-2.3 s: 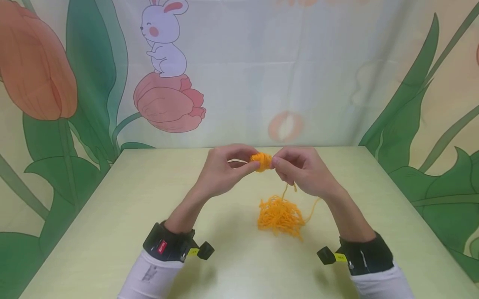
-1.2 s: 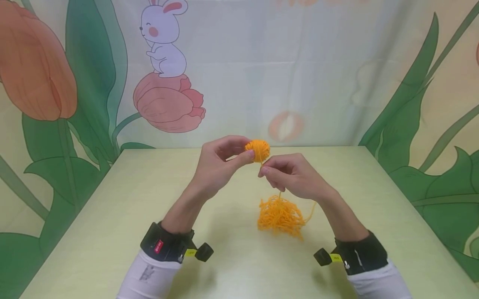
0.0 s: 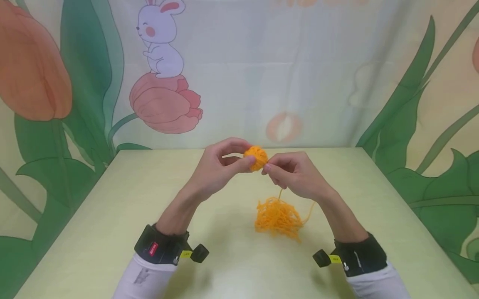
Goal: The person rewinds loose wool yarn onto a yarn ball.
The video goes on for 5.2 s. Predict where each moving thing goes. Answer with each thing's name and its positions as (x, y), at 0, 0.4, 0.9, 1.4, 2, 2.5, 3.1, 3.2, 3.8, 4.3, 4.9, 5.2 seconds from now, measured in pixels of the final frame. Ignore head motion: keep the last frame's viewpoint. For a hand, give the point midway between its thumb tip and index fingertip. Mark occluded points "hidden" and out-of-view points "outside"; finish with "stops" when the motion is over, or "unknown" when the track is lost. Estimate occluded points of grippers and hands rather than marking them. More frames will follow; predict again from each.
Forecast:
orange yarn ball: (256, 158) (253, 154) (259, 160) (264, 178) (259, 170) (254, 153) (257, 153) (259, 156) (264, 172) (264, 177) (256, 162) (253, 151)
left hand: (248, 155) (245, 153) (247, 157) (254, 174) (250, 169) (246, 152) (246, 153) (248, 155) (254, 169) (255, 175) (247, 160) (242, 153)

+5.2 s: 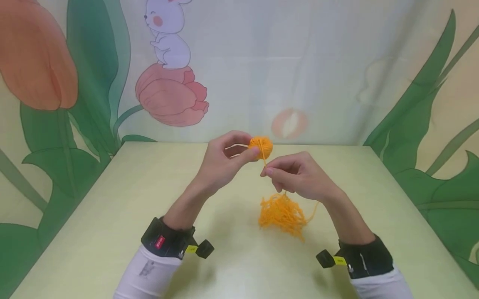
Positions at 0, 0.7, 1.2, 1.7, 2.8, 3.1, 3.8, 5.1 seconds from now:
orange yarn ball: (260, 148) (271, 160) (274, 173) (270, 173) (262, 147) (266, 148) (274, 166) (265, 159)
left hand: (250, 149) (258, 158) (263, 169) (261, 171) (251, 148) (253, 149) (261, 164) (256, 158)
right hand: (259, 173) (264, 171) (267, 164) (272, 160) (258, 175) (258, 175) (266, 169) (272, 161)

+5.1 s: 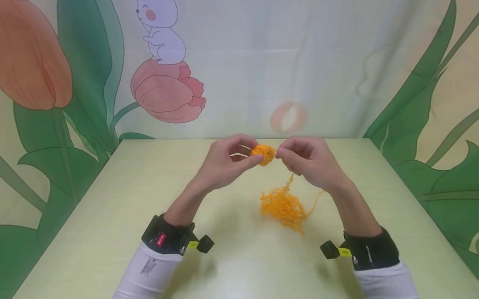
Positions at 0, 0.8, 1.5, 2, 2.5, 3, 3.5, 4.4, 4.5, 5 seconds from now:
orange yarn ball: (263, 154) (257, 139) (265, 149) (271, 165) (268, 166) (262, 155) (257, 141) (270, 160) (270, 164) (265, 163)
left hand: (254, 154) (245, 140) (253, 149) (259, 163) (258, 164) (253, 155) (247, 143) (257, 157) (258, 161) (256, 162)
right hand: (269, 156) (255, 171) (258, 168) (265, 161) (268, 155) (268, 157) (259, 164) (263, 161) (265, 160) (269, 156)

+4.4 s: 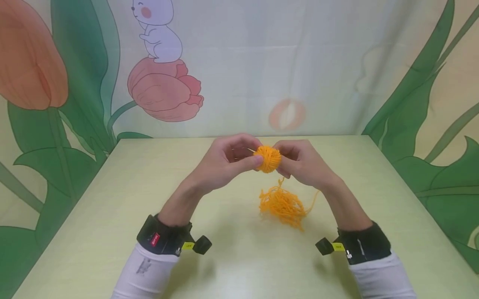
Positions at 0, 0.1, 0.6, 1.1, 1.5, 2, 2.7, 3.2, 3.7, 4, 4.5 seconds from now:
orange yarn ball: (268, 159) (268, 163) (263, 162) (256, 143) (259, 141) (267, 154) (268, 167) (264, 165) (258, 152) (256, 142) (260, 141)
left hand: (255, 156) (256, 160) (254, 160) (246, 144) (246, 142) (252, 152) (257, 164) (255, 164) (249, 152) (246, 144) (247, 143)
right hand: (261, 160) (263, 158) (267, 154) (258, 162) (253, 168) (259, 163) (266, 155) (266, 155) (260, 162) (254, 167) (252, 169)

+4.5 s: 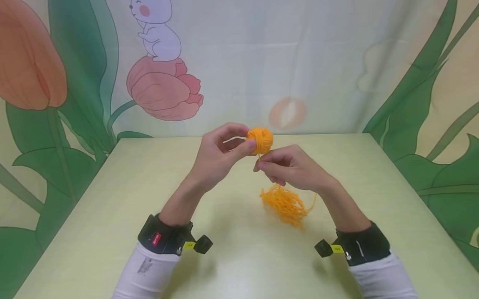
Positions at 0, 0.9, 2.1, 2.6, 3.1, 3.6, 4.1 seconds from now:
orange yarn ball: (260, 140) (267, 165) (255, 135) (259, 139) (270, 162) (269, 167) (261, 154)
left hand: (247, 142) (257, 164) (243, 138) (246, 141) (254, 159) (257, 166) (251, 154)
right hand: (252, 169) (271, 154) (256, 163) (253, 168) (263, 161) (270, 154) (267, 156)

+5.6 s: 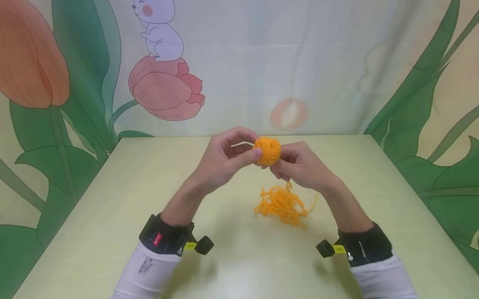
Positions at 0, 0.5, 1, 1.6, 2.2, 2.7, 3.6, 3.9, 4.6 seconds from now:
orange yarn ball: (267, 151) (272, 171) (267, 165) (262, 146) (263, 143) (262, 146) (262, 143) (265, 148) (269, 172)
left hand: (252, 150) (260, 167) (258, 165) (250, 147) (252, 138) (253, 143) (250, 142) (254, 147) (261, 169)
right hand: (259, 164) (267, 158) (270, 157) (264, 161) (261, 162) (264, 160) (258, 166) (259, 167) (267, 161)

